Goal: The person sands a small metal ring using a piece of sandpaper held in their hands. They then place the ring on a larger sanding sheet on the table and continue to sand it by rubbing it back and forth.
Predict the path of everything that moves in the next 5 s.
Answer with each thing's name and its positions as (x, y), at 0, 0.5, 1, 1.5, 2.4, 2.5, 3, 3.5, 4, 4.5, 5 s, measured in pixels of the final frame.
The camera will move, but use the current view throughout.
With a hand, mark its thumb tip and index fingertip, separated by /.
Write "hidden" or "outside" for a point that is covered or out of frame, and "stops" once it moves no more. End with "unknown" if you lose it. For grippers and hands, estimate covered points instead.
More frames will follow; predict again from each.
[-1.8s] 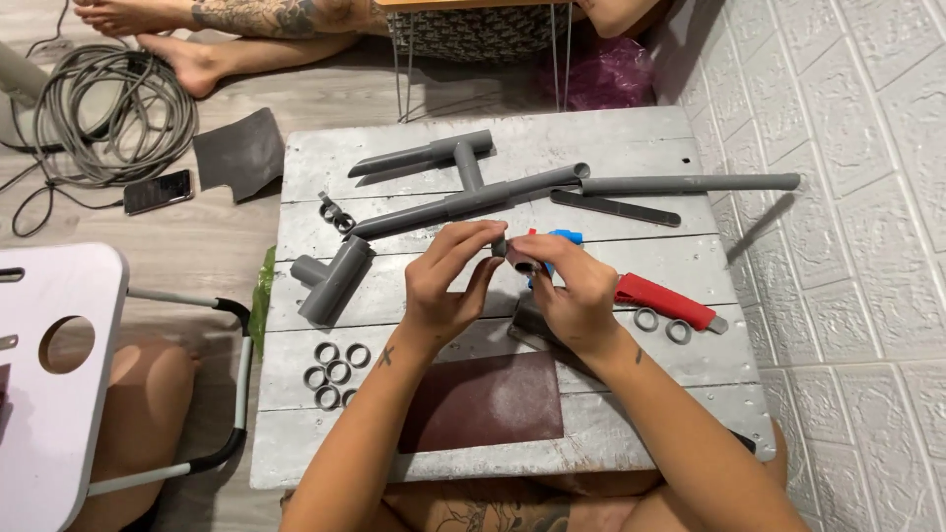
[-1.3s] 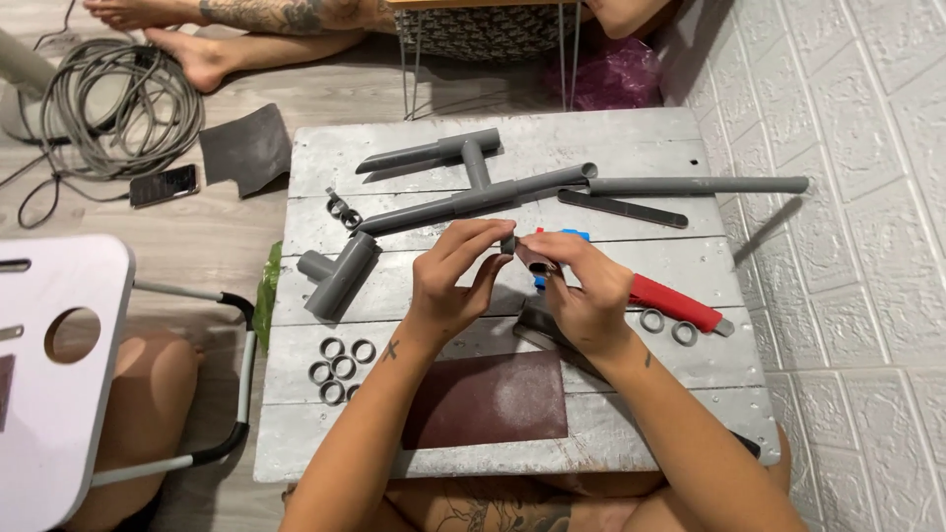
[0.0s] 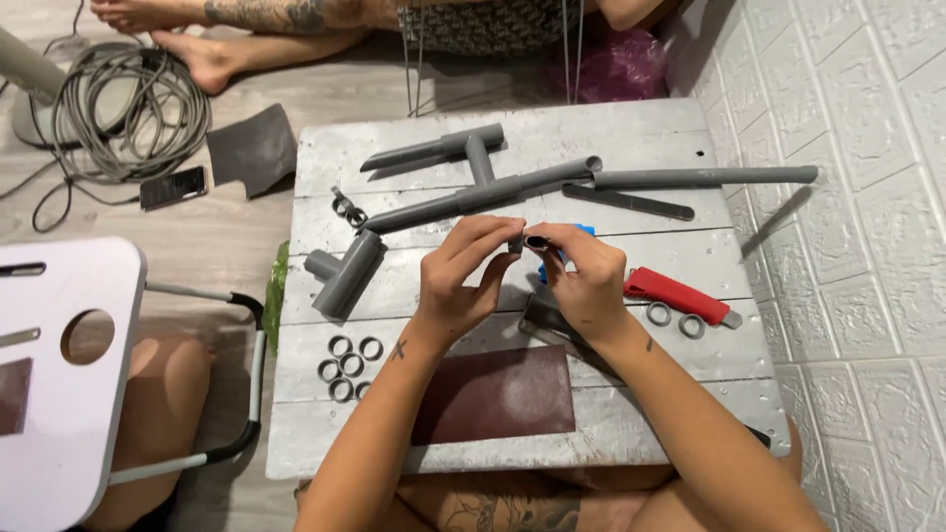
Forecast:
small gray ring: (516, 244) (495, 227) (490, 227) (490, 227) (513, 249) stops
small folded brown sandpaper: (540, 244) (547, 223) (537, 233) (526, 243) (539, 254) (539, 256) (539, 256) (540, 258) (541, 258) (544, 263) (549, 263)
left hand: (517, 248)/(522, 226) (498, 233)/(485, 216) (501, 236)/(478, 217) (498, 236)/(481, 211) (514, 255)/(520, 230) stops
right hand: (536, 232)/(529, 237) (545, 229)/(549, 222) (547, 246)/(538, 228) (526, 251)/(524, 234) (536, 240)/(533, 249) (534, 242)/(533, 254) (537, 241)/(533, 255) (537, 242)/(534, 253) (529, 249)/(534, 251) (526, 261)/(538, 254) (530, 258)/(542, 252)

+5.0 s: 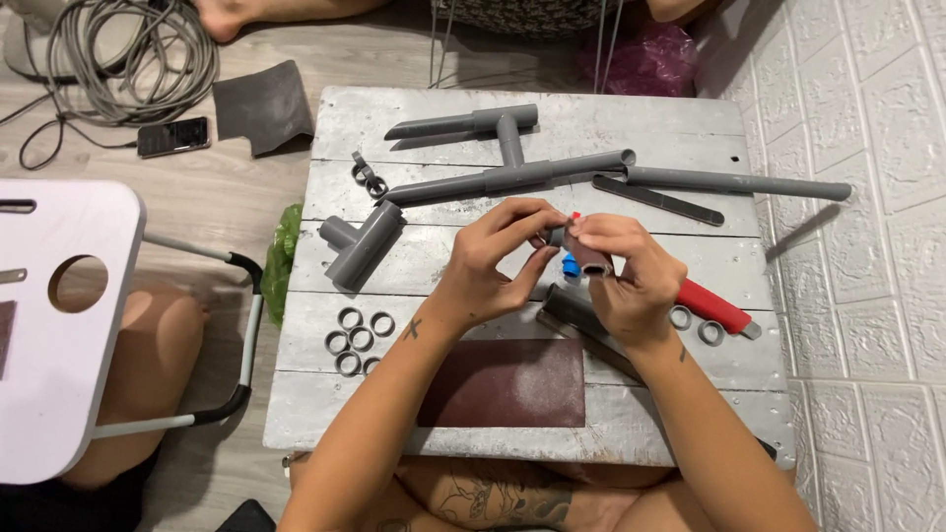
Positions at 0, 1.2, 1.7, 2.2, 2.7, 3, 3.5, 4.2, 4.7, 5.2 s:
small gray ring: (554, 236) (560, 239) (559, 242) (554, 233) (551, 230) (552, 230) (555, 235) (556, 234) (523, 211) (527, 216)
small folded brown sandpaper: (588, 253) (591, 244) (587, 246) (587, 249) (584, 246) (582, 243) (583, 241) (583, 243) (597, 244) (581, 221)
left hand: (552, 242)/(563, 216) (559, 244)/(570, 219) (559, 248)/(570, 223) (552, 238)/(564, 215) (549, 235)/(561, 212) (552, 238)/(563, 214) (556, 243)/(567, 218) (555, 240)/(565, 216) (534, 221)/(513, 200) (539, 228)/(516, 205)
right hand: (571, 246)/(580, 241) (574, 237)/(578, 231) (575, 239)/(577, 233) (579, 243)/(579, 236) (573, 237)/(578, 237) (571, 236)/(572, 232) (573, 228)/(571, 228) (572, 224)/(570, 225) (589, 241)/(599, 225) (574, 235)/(572, 205)

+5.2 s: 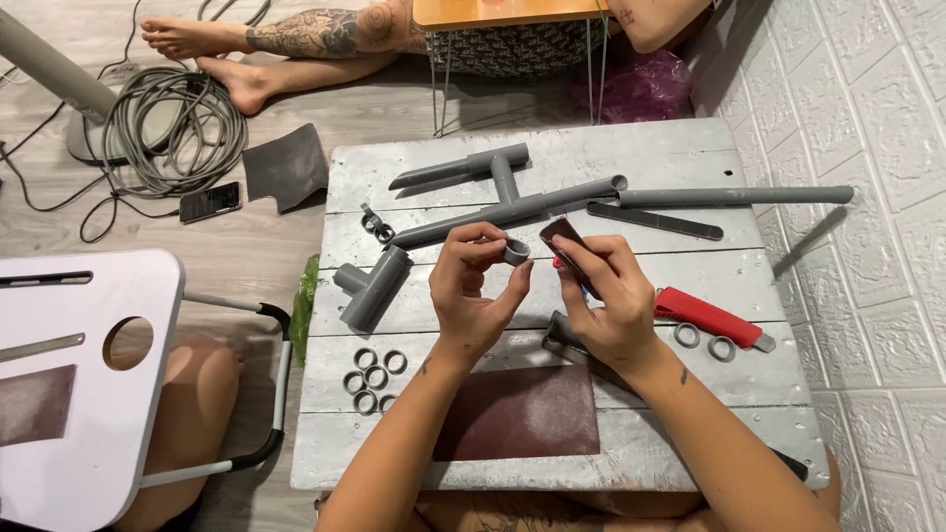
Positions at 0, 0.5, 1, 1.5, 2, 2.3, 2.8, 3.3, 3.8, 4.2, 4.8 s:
small gray ring: (516, 251) (530, 247) (531, 251) (536, 251) (545, 254) (526, 251) (527, 252) (536, 260) (541, 265) (535, 261) (549, 268)
small folded brown sandpaper: (569, 251) (553, 266) (559, 265) (561, 256) (560, 247) (573, 241) (557, 260) (553, 256) (551, 255) (551, 257) (562, 261)
left hand: (529, 261)/(504, 242) (534, 257)/(518, 234) (529, 256)/(528, 239) (535, 260)/(535, 248) (540, 264)/(546, 254) (529, 257)/(517, 243) (529, 256)/(518, 240) (537, 266)/(538, 250) (538, 270)/(545, 254) (535, 269)/(542, 254) (550, 275)/(557, 261)
right hand: (564, 264)/(557, 238) (558, 283)/(540, 242) (562, 281)/(549, 240) (571, 266)/(556, 233) (572, 257)/(560, 220) (582, 255)/(565, 219) (546, 273)/(537, 255) (554, 267)/(531, 244) (555, 262)/(526, 245) (557, 262)/(524, 253) (582, 263)/(543, 267)

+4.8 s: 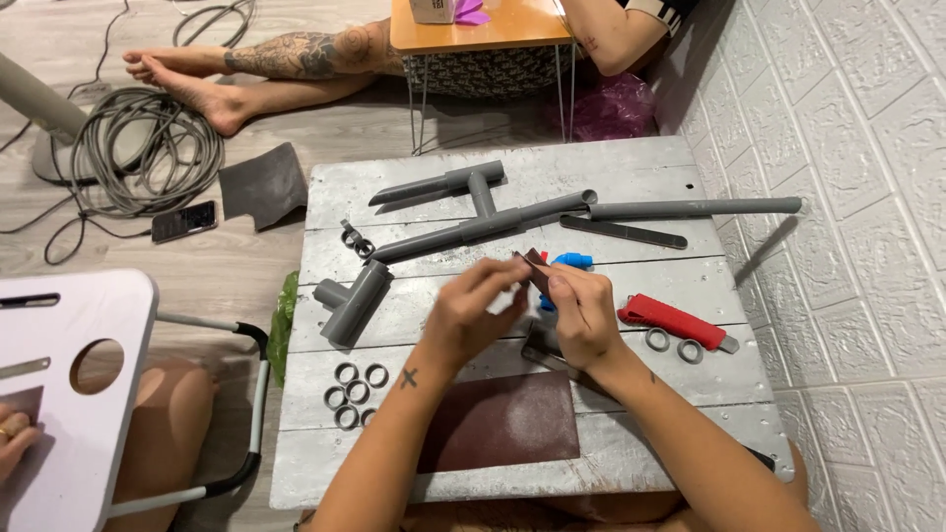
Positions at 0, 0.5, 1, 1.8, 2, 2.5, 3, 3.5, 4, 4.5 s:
small gray ring: (525, 278) (528, 282) (524, 279) (531, 283) (519, 275) (509, 265) (507, 264) (497, 260) (499, 264) (513, 277)
small folded brown sandpaper: (537, 270) (535, 274) (537, 274) (539, 272) (538, 276) (548, 259) (559, 258) (560, 257) (543, 264) (548, 261)
left hand: (526, 285)/(532, 271) (530, 294)/(537, 279) (523, 286)/(529, 269) (528, 293)/(537, 276) (520, 282)/(522, 263) (510, 272)/(509, 255) (507, 274)/(500, 251) (491, 265)/(494, 247) (488, 265)/(492, 254) (513, 287)/(506, 290)
right hand: (556, 272)/(519, 277) (557, 272)/(525, 289) (553, 267)/(527, 297) (561, 267)/(523, 283) (560, 267)/(520, 281) (575, 265)/(535, 264) (541, 282)/(548, 227) (555, 280)/(547, 231) (553, 282)/(534, 246) (562, 280)/(543, 240)

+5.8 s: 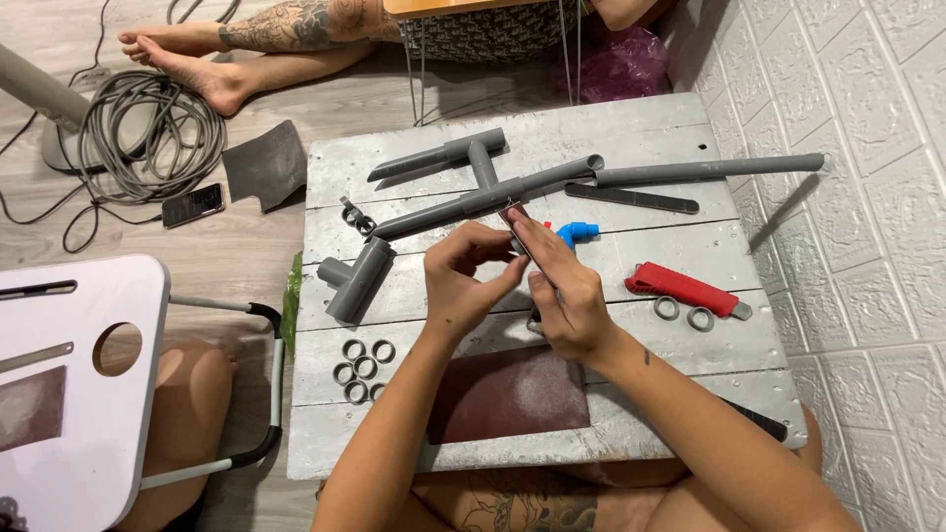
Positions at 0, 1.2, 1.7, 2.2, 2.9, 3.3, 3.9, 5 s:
small gray ring: (520, 247) (516, 237) (503, 232) (508, 232) (531, 248) (531, 285) (533, 388) (551, 377)
small folded brown sandpaper: (522, 233) (556, 216) (553, 208) (610, 202) (638, 235) stops
left hand: (527, 258)/(509, 238) (523, 250)/(508, 231) (512, 244)/(497, 228) (511, 246)/(502, 220) (522, 251)/(519, 220) (454, 214)/(476, 240) (470, 302)/(481, 285) (521, 417)/(490, 372)
right hand: (535, 270)/(513, 225) (576, 245)/(552, 198) (568, 239)/(546, 199) (619, 218)/(596, 189) (530, 259)/(527, 237) (542, 296)/(532, 279) (569, 413)/(563, 386) (557, 385)/(545, 375)

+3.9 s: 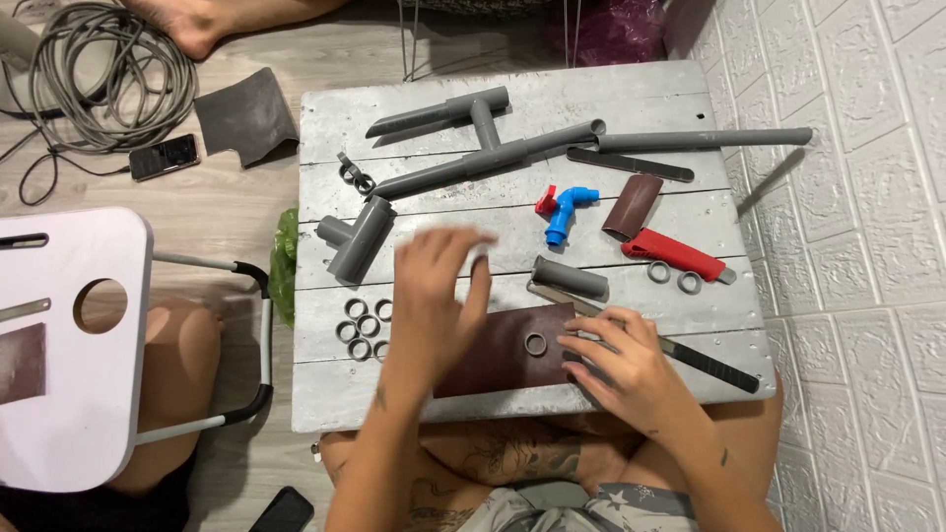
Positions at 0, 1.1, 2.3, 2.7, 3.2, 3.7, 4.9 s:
left hand: (482, 260)/(494, 244) (521, 372)/(492, 330) stops
right hand: (568, 366)/(564, 342) (554, 342)/(544, 333) (549, 349)/(542, 339) (542, 362)/(541, 339) (560, 359)/(546, 353) (547, 343)/(537, 340) (547, 346)/(541, 341)

